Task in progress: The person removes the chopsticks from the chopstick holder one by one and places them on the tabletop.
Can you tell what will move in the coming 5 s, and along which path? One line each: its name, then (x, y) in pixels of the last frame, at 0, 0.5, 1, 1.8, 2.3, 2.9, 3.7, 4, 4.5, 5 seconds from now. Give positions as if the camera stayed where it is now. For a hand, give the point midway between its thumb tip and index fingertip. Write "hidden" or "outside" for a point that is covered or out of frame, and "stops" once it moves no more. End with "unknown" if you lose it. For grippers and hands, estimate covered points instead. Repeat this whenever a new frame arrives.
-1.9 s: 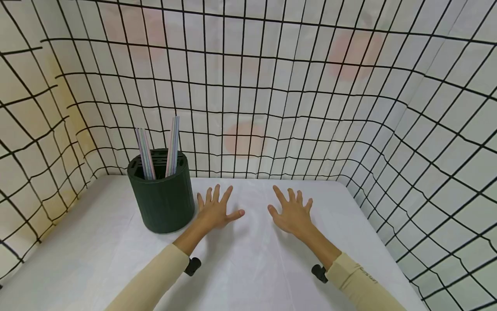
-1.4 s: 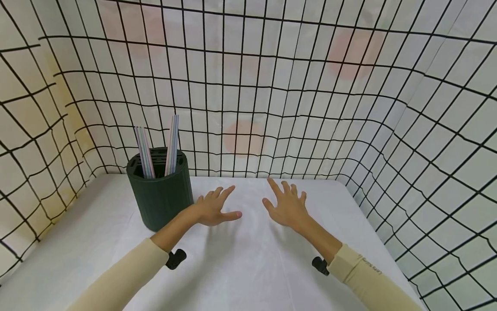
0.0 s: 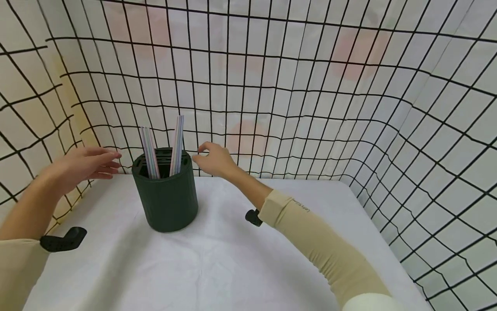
dark green chopstick holder: (166, 192) (166, 192) (167, 192) (170, 192) (189, 197) (224, 203) (243, 203) stops
left hand: (126, 156) (140, 159) (145, 161) (148, 164) (169, 168) (205, 173) (225, 174) (225, 171) (230, 164) (229, 165)
right hand: (200, 153) (193, 154) (191, 157) (194, 159) (214, 165) (251, 171) (271, 174) stops

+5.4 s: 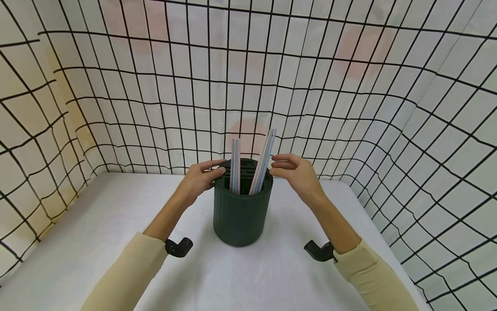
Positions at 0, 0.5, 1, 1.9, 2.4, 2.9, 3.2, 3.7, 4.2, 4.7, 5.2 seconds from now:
light blue chopstick: (268, 161) (268, 161) (267, 160) (278, 141) (298, 123) (308, 142) (319, 157) (339, 192) (362, 213) (366, 229) (364, 234)
right hand: (274, 165) (268, 166) (269, 168) (282, 139) (302, 117) (313, 130) (323, 144) (340, 176) (359, 194) (363, 210) (360, 218)

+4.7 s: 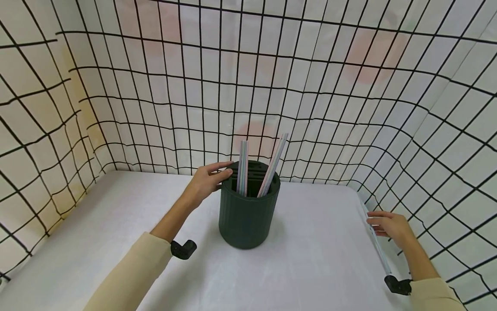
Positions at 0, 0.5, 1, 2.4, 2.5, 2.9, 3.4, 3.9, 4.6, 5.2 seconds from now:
light purple chopstick: (275, 165) (275, 165) (275, 165) (275, 165) (275, 165) (275, 165) (275, 165) (277, 161) (302, 137) (331, 153)
right hand: (371, 216) (368, 224) (365, 228) (299, 167) (293, 166) (279, 168) (276, 173) (279, 167) (306, 136) (334, 144)

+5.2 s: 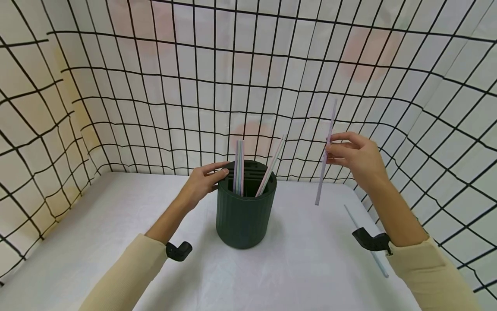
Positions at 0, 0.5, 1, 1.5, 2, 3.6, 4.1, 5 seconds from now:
light purple chopstick: (327, 152) (344, 176) (360, 216) (359, 229) (360, 235) (359, 238) (360, 242) (360, 242)
right hand: (329, 143) (348, 164) (357, 195) (356, 214) (356, 220) (357, 225) (356, 220) (290, 171)

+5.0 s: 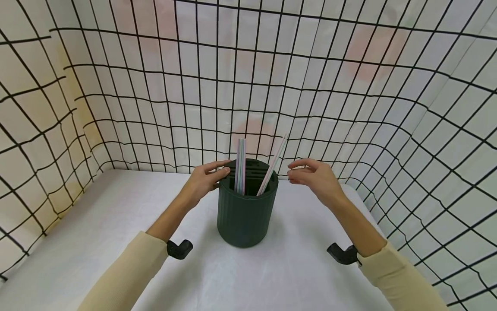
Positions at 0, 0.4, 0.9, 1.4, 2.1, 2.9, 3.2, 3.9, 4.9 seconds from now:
pale green chopstick: (273, 164) (273, 164) (274, 165) (277, 158) (318, 130) (354, 179) (361, 206) (359, 235) (358, 239)
right hand: (292, 170) (279, 169) (276, 173) (281, 162) (321, 127) (355, 166) (357, 188) (356, 218) (353, 226)

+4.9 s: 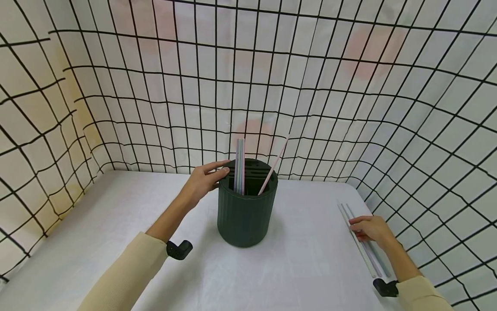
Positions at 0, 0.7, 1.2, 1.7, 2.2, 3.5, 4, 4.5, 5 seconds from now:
pale green chopstick: (356, 238) (353, 236) (346, 235) stops
pink chopstick: (274, 165) (274, 165) (274, 165) (274, 165) (274, 165) (295, 142) (323, 145) (336, 173) (347, 206)
right hand: (353, 224) (353, 226) (353, 217) (321, 179) (280, 170) (301, 137) (326, 134) (339, 164) (347, 190)

